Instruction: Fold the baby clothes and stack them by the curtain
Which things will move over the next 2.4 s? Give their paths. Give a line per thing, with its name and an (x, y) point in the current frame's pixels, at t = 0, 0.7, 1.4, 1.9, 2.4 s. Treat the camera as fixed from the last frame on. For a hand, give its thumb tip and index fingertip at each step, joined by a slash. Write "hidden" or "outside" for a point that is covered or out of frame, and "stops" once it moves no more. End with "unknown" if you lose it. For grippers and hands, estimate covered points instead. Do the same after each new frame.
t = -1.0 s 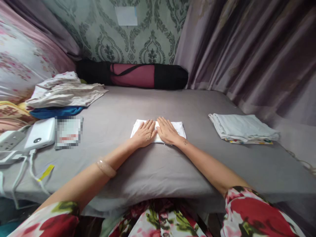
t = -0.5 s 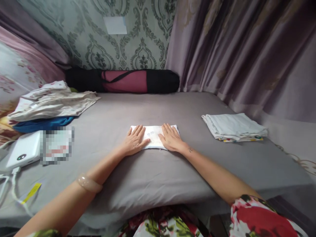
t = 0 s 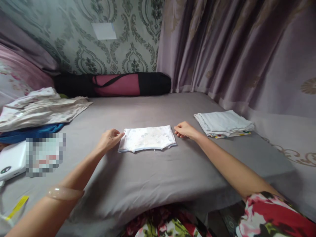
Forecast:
folded white baby garment with blue trim: (148, 138) (150, 135) (220, 114) (233, 114) (231, 117)
right hand: (174, 127)/(174, 132) (171, 134)/(175, 136) (242, 111)/(241, 112) (253, 109)/(251, 110) (249, 112)/(247, 114)

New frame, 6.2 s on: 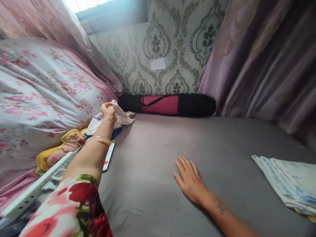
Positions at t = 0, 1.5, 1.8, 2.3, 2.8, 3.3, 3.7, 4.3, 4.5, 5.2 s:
cream patterned long-sleeve baby shirt: hidden (189, 150) (191, 159) (193, 160) (186, 149) (183, 135) (183, 128) (180, 184) (178, 199) (178, 167)
right hand: (175, 174)/(176, 162) (216, 128)/(209, 129) (206, 138)/(205, 135) (213, 136)/(212, 141) (207, 125)/(207, 126) (217, 108)/(215, 108) (214, 107)/(214, 106) (263, 161)/(251, 152) (212, 149)/(212, 152) (194, 137)/(195, 137)

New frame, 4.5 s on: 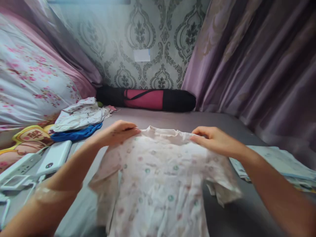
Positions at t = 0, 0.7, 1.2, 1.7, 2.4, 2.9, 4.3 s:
cream patterned long-sleeve baby shirt: (160, 184) (162, 157) (163, 153) (162, 152) (162, 152) (165, 150) (165, 150)
left hand: (140, 132)/(133, 138) (150, 126)/(148, 129) (153, 124)/(153, 125) (155, 123)/(155, 124) (154, 122)/(151, 123) (177, 132)/(181, 131) (183, 135)/(182, 129)
right hand: (191, 137)/(191, 140) (177, 129)/(178, 129) (172, 125)/(170, 124) (170, 124)/(170, 123) (178, 122)/(176, 121) (197, 152)/(198, 147) (221, 136)/(220, 135)

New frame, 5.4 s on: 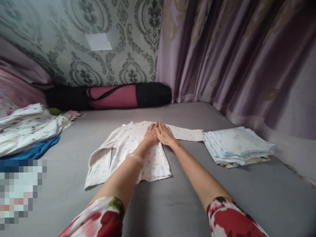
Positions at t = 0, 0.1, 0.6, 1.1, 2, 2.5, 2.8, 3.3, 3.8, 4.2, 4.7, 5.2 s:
left hand: (161, 134)/(161, 125) (161, 133)/(161, 125) (163, 132)/(161, 125) (130, 123)/(131, 121) (110, 137)/(108, 140) (116, 135)/(114, 136) (115, 134)/(112, 136) (78, 148)/(79, 149) (71, 146)/(70, 147) (66, 146)/(66, 146) (66, 144)/(66, 141) (105, 170)/(98, 180)
right hand: (156, 128)/(159, 123) (159, 129)/(163, 124) (179, 133)/(183, 128) (173, 129)/(174, 124) (123, 134)/(127, 127) (120, 131)/(125, 125) (121, 131)/(125, 125) (121, 132)/(125, 125) (121, 132)/(126, 125) (109, 137)/(115, 129) (111, 132)/(114, 128) (165, 153)/(169, 160)

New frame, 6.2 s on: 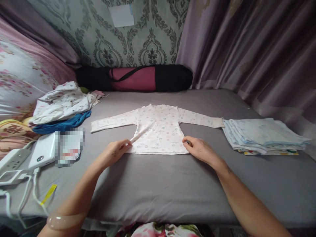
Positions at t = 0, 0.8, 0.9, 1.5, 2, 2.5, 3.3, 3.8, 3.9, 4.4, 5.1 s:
left hand: (131, 146)/(131, 148) (137, 122)/(136, 125) (136, 121)/(135, 123) (147, 121)/(148, 121) (151, 128)/(148, 121) (149, 138)/(149, 128) (147, 136)/(149, 133) (136, 134)/(140, 129) (131, 132)/(136, 128) (125, 132)/(129, 126) (147, 141)/(143, 130)
right hand: (186, 144)/(183, 144) (185, 121)/(182, 122) (186, 120)/(183, 121) (171, 124)/(168, 120) (164, 127)/(169, 119) (169, 138)/(168, 127) (152, 140)/(149, 131) (142, 140)/(141, 131) (136, 142)/(135, 132) (130, 142)/(126, 142) (139, 107)/(137, 109)

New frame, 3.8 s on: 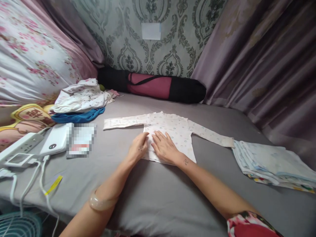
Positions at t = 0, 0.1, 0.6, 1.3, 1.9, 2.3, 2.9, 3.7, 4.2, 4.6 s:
left hand: (146, 139)/(150, 135) (142, 136)/(146, 132) (136, 135)/(140, 129) (156, 148)/(152, 136) (152, 144)/(149, 136) (148, 142)/(153, 136) (159, 154)/(155, 140) (161, 157)/(155, 139) (173, 131)/(172, 129) (189, 126)/(190, 123)
right hand: (152, 146)/(151, 136) (146, 148)/(144, 137) (140, 147)/(135, 145) (151, 113)/(148, 114) (154, 124)/(156, 118) (153, 150)/(154, 139) (187, 164)/(180, 156) (226, 139)/(223, 136) (218, 117)/(221, 117) (229, 115)/(230, 115)

